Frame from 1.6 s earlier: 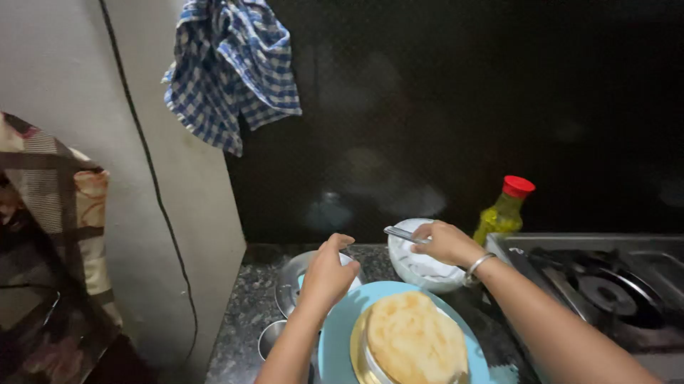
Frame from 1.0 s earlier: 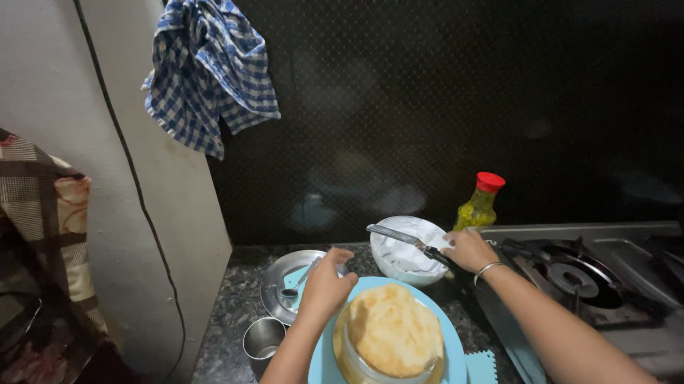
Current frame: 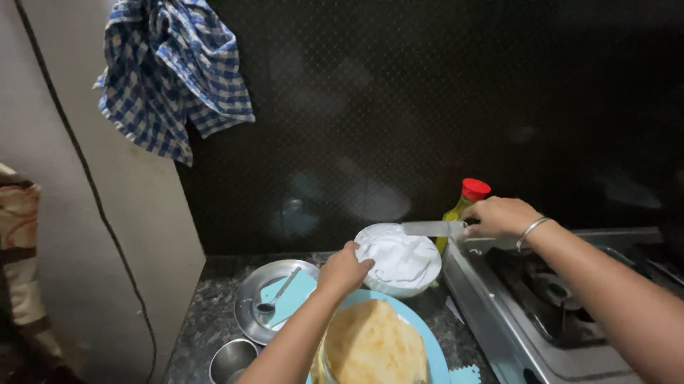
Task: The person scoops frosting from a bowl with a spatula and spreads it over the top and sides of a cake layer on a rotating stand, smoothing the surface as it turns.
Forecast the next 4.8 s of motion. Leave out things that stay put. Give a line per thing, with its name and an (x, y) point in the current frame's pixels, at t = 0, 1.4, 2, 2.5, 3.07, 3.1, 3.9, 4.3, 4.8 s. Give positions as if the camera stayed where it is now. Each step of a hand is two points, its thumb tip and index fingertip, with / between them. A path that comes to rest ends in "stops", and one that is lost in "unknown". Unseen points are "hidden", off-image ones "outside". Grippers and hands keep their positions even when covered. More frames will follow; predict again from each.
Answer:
metal icing spatula with black handle: (460, 228) (419, 248) (413, 253) (436, 345) (438, 359) (439, 363) (438, 344) (437, 333) (437, 363)
light blue cake turntable: (374, 361) (374, 361) (374, 361) (374, 361) (373, 353) (373, 352) (380, 348) stops
left hand: (372, 263)/(355, 245) (357, 260)/(345, 248) (296, 279)/(307, 278) (309, 337)/(314, 333) (306, 356)/(308, 349) (306, 356)/(308, 350) (296, 356)/(298, 347) (291, 354)/(294, 346) (295, 359)/(296, 360)
right hand: (466, 237)/(463, 219) (424, 249)/(418, 242) (423, 262)/(418, 261) (470, 369)/(442, 345) outside/(451, 366) outside/(447, 370) outside/(454, 357) (473, 362)/(465, 350) outside/(458, 371)

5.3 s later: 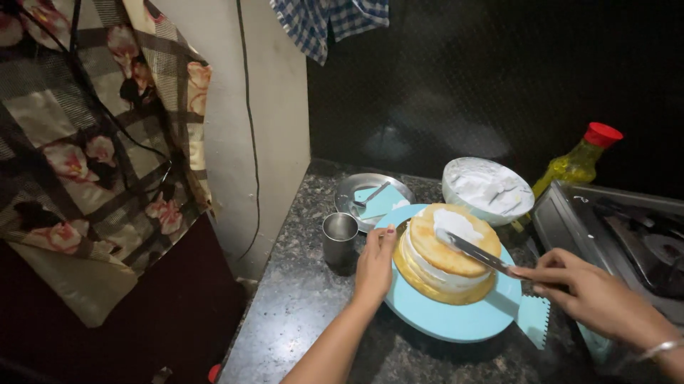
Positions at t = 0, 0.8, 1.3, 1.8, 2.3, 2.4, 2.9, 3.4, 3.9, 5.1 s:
metal icing spatula with black handle: (500, 266) (514, 274) (519, 264) (515, 258) (525, 262) (524, 274) (511, 277) (485, 259) (490, 244) (490, 237)
left hand: (390, 231)/(387, 232) (389, 233)/(386, 239) (387, 228)/(383, 231) (387, 226)/(389, 231) (392, 227)/(391, 229) (393, 227)/(390, 232) (393, 227)/(392, 230) (391, 223)/(390, 226) (382, 217)/(384, 218) (399, 222)/(390, 219)
right hand: (540, 293)/(520, 282) (553, 304)/(533, 285) (552, 296)/(540, 277) (545, 288)/(541, 275) (550, 289)/(539, 268) (558, 307)/(548, 292) (546, 307)/(531, 290) (518, 286)/(499, 266) (517, 266)/(509, 256) (513, 254)/(504, 242)

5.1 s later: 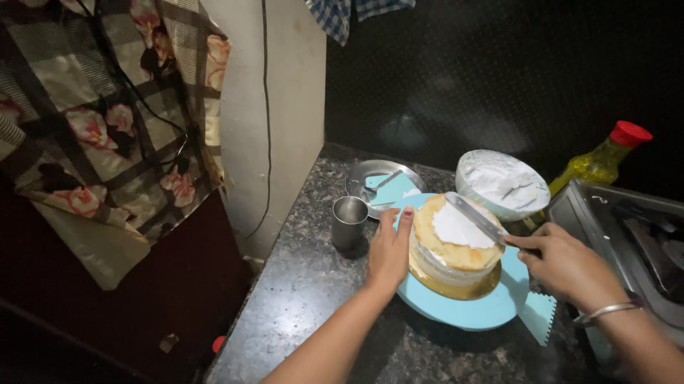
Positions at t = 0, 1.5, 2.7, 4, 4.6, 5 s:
metal icing spatula with black handle: (498, 235) (493, 271) (491, 245) (512, 250) (520, 236) (497, 247)
left hand: (407, 212)/(398, 210) (402, 206)/(398, 210) (384, 196)/(385, 195) (385, 203)/(386, 203) (396, 214)/(391, 216) (401, 209)/(395, 208)
right hand: (521, 254)/(512, 241) (530, 300)/(510, 283) (522, 274)/(514, 259) (551, 275)/(540, 261) (549, 266)/(547, 251) (525, 275)/(519, 258)

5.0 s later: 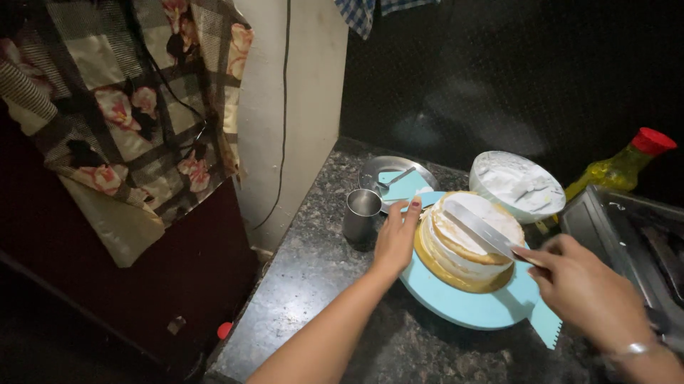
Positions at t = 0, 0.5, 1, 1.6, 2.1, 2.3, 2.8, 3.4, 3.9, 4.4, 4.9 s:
metal icing spatula with black handle: (507, 247) (536, 248) (528, 248) (509, 240) (503, 232) (507, 241) (519, 265) (527, 238) (536, 253) (580, 238) (608, 248)
round layer cake on gold board: (470, 239) (471, 240) (470, 242) (471, 241) (472, 243) (473, 247) (476, 246) (478, 243) (482, 245) (480, 245) (479, 253)
left hand: (414, 204)/(406, 203) (414, 210)/(406, 210) (410, 209)/(408, 209) (409, 197)/(404, 200) (398, 200)/(398, 200) (392, 191)/(393, 193) (398, 192)/(393, 192) (404, 198)/(401, 199) (407, 204)/(405, 204) (415, 206)/(412, 200) (413, 205)/(413, 203)
right hand: (533, 277)/(528, 260) (565, 279)/(557, 262) (551, 274)/(545, 263) (532, 262)/(520, 247) (530, 258)/(511, 237) (540, 267)/(522, 251) (565, 295)/(531, 273) (557, 262)/(550, 251) (570, 284)/(563, 276) (598, 248)/(589, 247) (627, 254)/(599, 256)

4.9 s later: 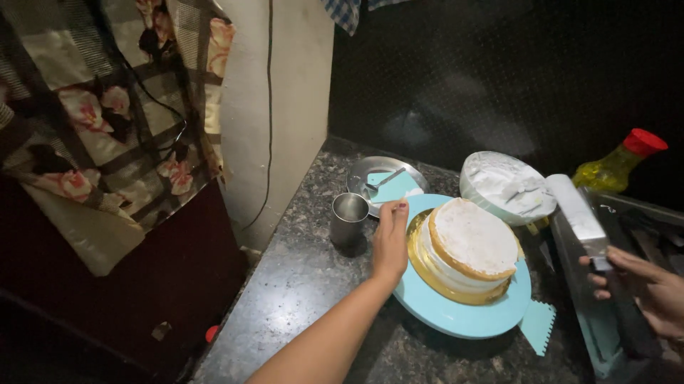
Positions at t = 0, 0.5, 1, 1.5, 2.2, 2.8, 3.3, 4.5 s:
metal icing spatula with black handle: (594, 245) (621, 240) (623, 244) (615, 248) (605, 249) (612, 247) (623, 251) (631, 251)
left hand: (401, 206)/(402, 203) (394, 205)/(401, 205) (398, 208)/(405, 206) (404, 214)/(411, 213) (398, 208)/(408, 205) (401, 204)/(408, 205) (406, 219)/(414, 220) (403, 215)/(414, 217)
right hand: (613, 252)/(586, 254) (640, 259)/(609, 241) (642, 258)/(607, 242) (632, 262)/(602, 250) (623, 256)/(587, 245) (633, 255)/(600, 244) (645, 263)/(607, 250) (648, 263)/(619, 250)

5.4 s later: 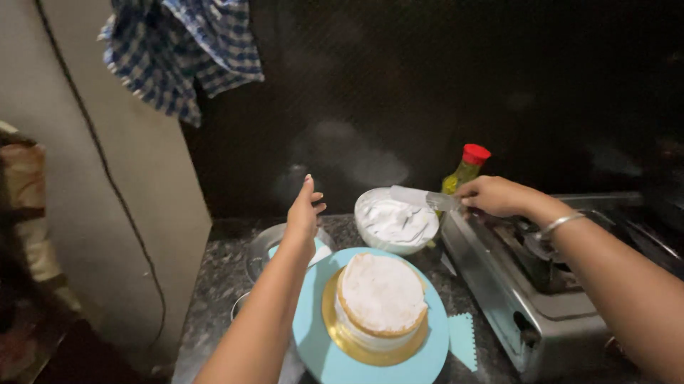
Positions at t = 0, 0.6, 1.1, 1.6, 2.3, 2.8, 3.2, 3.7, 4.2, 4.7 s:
metal icing spatula with black handle: (447, 203) (423, 198) (424, 196) (409, 215) (451, 227) (434, 201) (379, 210) (350, 226) (339, 250) (322, 253)
round layer cake on gold board: (378, 305) (378, 305) (378, 305) (378, 305) (378, 305) (378, 305) (378, 305) (377, 277) (377, 296) (377, 297)
light blue cake turntable: (371, 323) (371, 323) (371, 323) (371, 323) (371, 323) (371, 323) (371, 323) (376, 296) (375, 307) (377, 311)
left hand: (308, 180)/(321, 196) (338, 176)/(341, 199) (351, 178)/(347, 202) (350, 181)/(351, 208) (340, 178)/(344, 204) (296, 200)/(310, 209) (277, 247)/(300, 249) (283, 253)/(307, 253) (282, 263)/(307, 257) (273, 263)/(300, 253)
right hand: (464, 202)/(456, 203) (433, 192)/(428, 194) (428, 188)/(431, 191) (413, 211)/(413, 214) (464, 225)/(469, 230) (454, 193)/(442, 197) (405, 189)/(377, 210) (361, 231)/(372, 224) (355, 269)/(361, 259) (342, 268)/(352, 257)

